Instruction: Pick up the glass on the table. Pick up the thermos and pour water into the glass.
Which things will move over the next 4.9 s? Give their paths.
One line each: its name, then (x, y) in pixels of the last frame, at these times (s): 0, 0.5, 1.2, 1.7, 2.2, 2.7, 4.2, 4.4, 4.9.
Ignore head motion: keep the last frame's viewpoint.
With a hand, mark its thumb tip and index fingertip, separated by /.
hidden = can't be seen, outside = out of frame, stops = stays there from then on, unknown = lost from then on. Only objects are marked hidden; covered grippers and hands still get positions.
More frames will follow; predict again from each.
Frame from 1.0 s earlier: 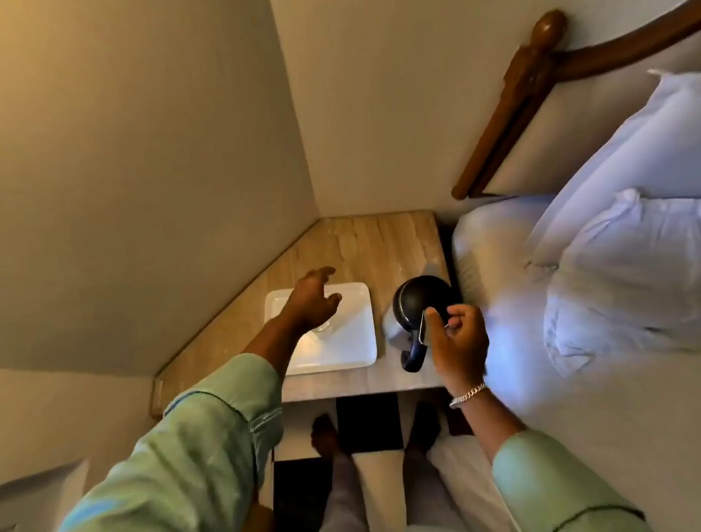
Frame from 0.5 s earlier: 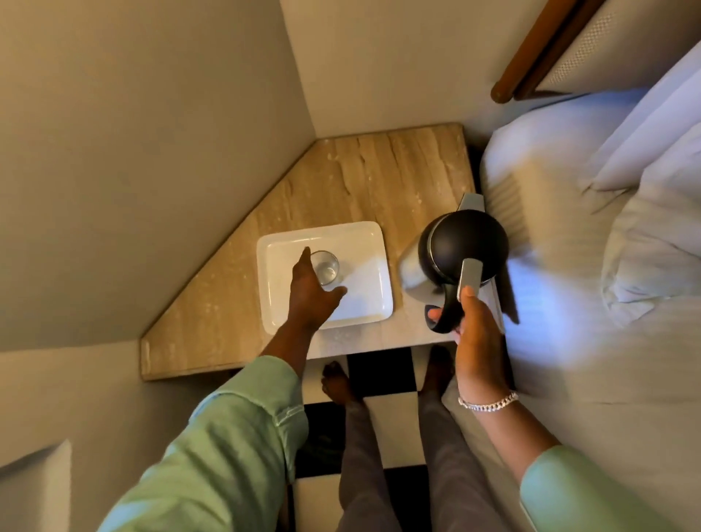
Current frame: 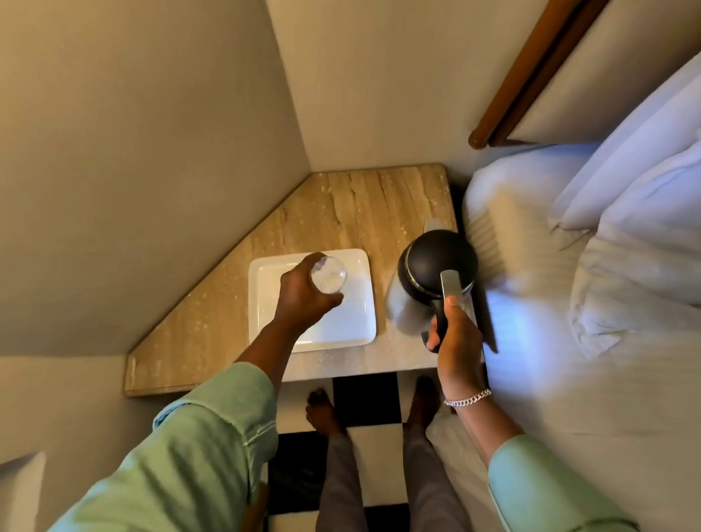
small clear drinking glass: (328, 276) (304, 273) (273, 260) (291, 272) (308, 273) (322, 277) (327, 287) (328, 289) (335, 288)
steel thermos with black lid: (430, 276) (413, 315) (411, 279) (436, 234) (478, 213) (497, 235) (504, 248) (504, 250) (498, 258)
left hand: (344, 298)/(322, 259) (323, 306)/(302, 250) (306, 287)/(277, 222) (321, 294)/(295, 233) (340, 291)/(304, 234) (354, 290)/(320, 237) (356, 305)/(320, 247) (358, 307)/(321, 247) (363, 308)/(329, 249)
right hand: (449, 299)/(428, 326) (475, 263)/(454, 321) (280, 107)/(425, 173) (279, 104)/(365, 145) (247, 57)/(360, 110) (271, 49)/(354, 94) (286, 86)/(383, 119) (288, 83)/(387, 120) (291, 104)/(383, 142)

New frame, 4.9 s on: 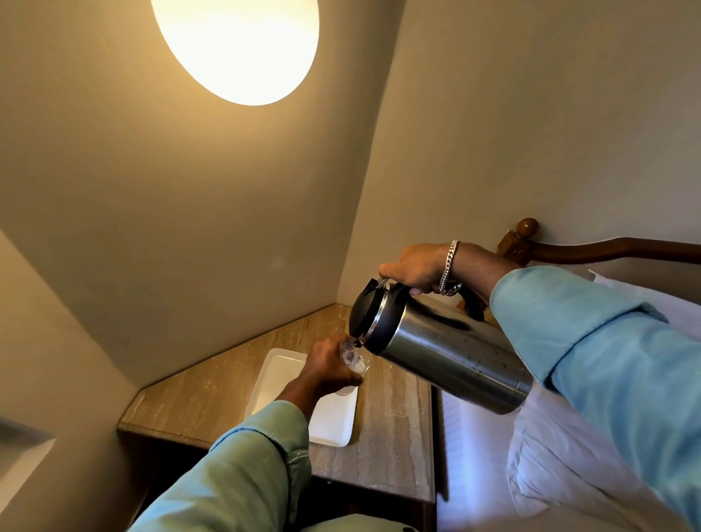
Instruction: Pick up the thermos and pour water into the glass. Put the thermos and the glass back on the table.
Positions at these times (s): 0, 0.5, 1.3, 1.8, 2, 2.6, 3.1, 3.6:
small clear drinking glass: (353, 362) (353, 365) (356, 366) (354, 362) (349, 358) (332, 365) (320, 372) (322, 378)
steel thermos with black lid: (440, 347) (446, 351) (449, 354) (441, 368) (436, 376) (415, 380) (403, 374) (397, 378)
left hand: (365, 380)/(353, 341) (365, 384)/(354, 345) (369, 388)/(358, 348) (370, 381)/(357, 344) (367, 378)/(352, 341) (344, 387)/(330, 351) (331, 389)/(319, 362) (336, 391)/(324, 369)
right hand: (378, 269)/(406, 291) (385, 274)/(412, 294) (389, 276)/(417, 295) (391, 286)/(425, 323) (409, 297)/(449, 338) (470, 357)/(445, 402) (430, 380)/(414, 408) (408, 388)/(398, 405)

